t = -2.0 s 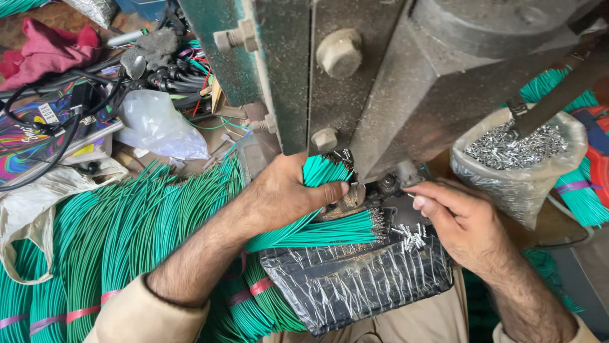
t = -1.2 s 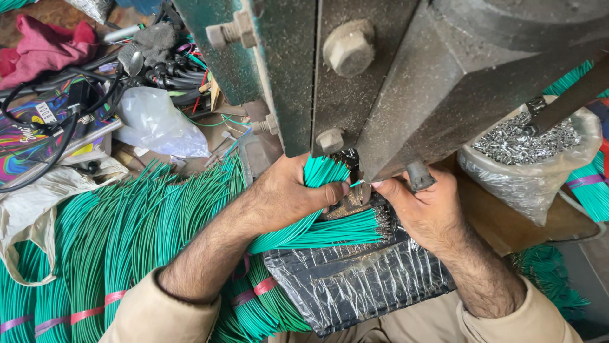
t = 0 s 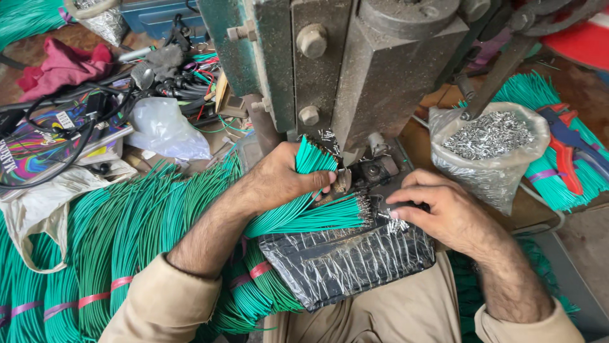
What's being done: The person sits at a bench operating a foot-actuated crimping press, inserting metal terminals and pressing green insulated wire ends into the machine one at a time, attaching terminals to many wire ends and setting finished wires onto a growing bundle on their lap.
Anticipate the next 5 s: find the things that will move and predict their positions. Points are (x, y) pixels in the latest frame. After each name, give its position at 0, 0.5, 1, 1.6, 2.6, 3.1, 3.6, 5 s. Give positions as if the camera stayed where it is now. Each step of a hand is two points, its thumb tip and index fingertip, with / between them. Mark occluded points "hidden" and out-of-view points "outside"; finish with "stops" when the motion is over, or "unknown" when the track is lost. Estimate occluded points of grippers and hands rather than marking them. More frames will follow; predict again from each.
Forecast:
right hand: (397, 209)/(393, 199) (394, 206)/(391, 194) (366, 168)/(361, 162) (359, 170)/(357, 166) (357, 167)/(354, 164) (376, 193)/(372, 184) (387, 166)/(383, 160) (390, 178)/(389, 174)

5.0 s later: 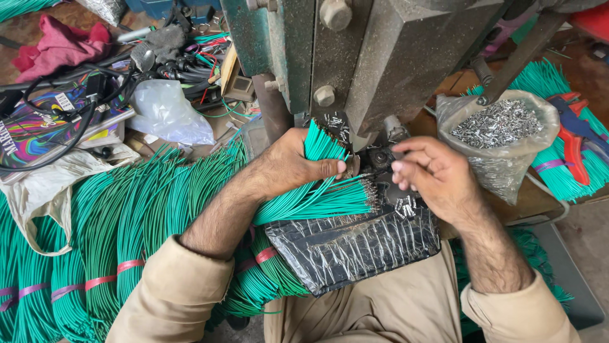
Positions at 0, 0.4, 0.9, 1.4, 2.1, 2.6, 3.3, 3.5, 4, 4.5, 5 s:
right hand: (398, 166)/(397, 162) (366, 156)/(365, 154) (387, 177)/(381, 168) (411, 175)/(411, 172) (389, 156)/(386, 152) (363, 156)/(361, 154) (393, 175)/(389, 166) (398, 193)/(399, 184) (390, 156)/(386, 150) (364, 159)/(363, 153) (400, 185)/(396, 173)

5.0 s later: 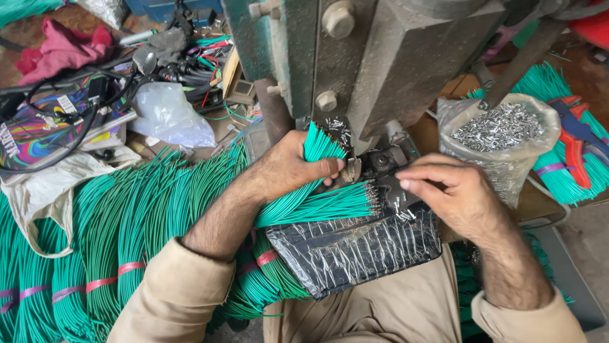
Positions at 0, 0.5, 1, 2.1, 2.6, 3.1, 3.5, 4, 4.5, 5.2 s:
right hand: (402, 189)/(398, 177) (378, 160)/(374, 154) (365, 161)/(365, 158) (368, 160)/(365, 156) (390, 188)/(383, 180) (391, 168)/(385, 164) (368, 161)/(365, 157) (377, 177)/(372, 170) (399, 182)/(396, 177) (366, 160)/(365, 158)

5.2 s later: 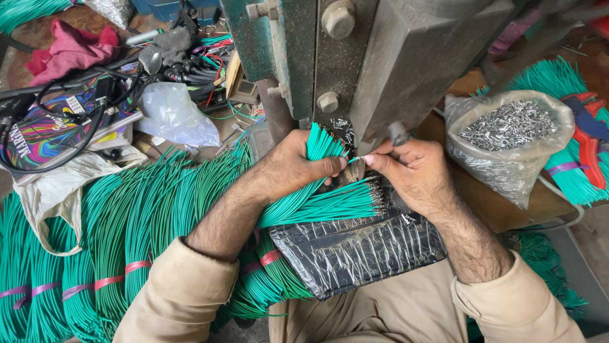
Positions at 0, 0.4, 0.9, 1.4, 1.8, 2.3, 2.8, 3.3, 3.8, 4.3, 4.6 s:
right hand: (371, 160)/(370, 158) (394, 185)/(387, 176) (387, 159)/(381, 153) (369, 160)/(373, 162) (415, 224)/(407, 208) (377, 160)/(375, 150) (371, 162)/(369, 157) (409, 224)/(405, 211) (416, 182)/(410, 173) stops

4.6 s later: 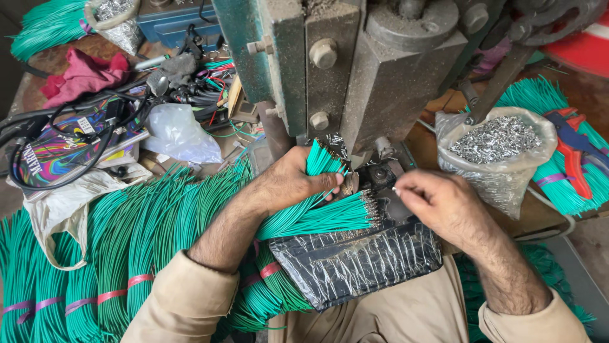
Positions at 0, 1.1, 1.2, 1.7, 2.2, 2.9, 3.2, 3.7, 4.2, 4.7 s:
pinch of small metal terminals: hidden hidden hidden (504, 131) (403, 218) (398, 216) stops
right hand: (407, 195)/(405, 190) (376, 184)/(369, 179) (417, 163)/(411, 158) (497, 132)/(499, 124) (406, 218)/(398, 212) (413, 203)/(407, 193) (405, 199)/(406, 196) (415, 199)/(409, 187) (374, 172)/(368, 168) (364, 172)/(365, 170)

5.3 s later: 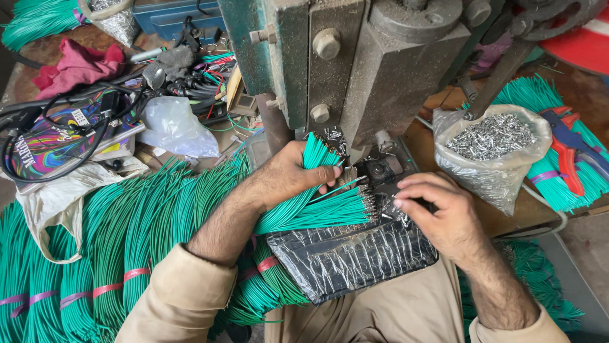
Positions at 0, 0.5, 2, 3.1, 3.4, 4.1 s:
right hand: (401, 206)/(402, 199) (369, 171)/(366, 165) (393, 202)/(391, 195) (364, 172)/(360, 166) (389, 203)/(385, 195) (363, 169)/(361, 165)

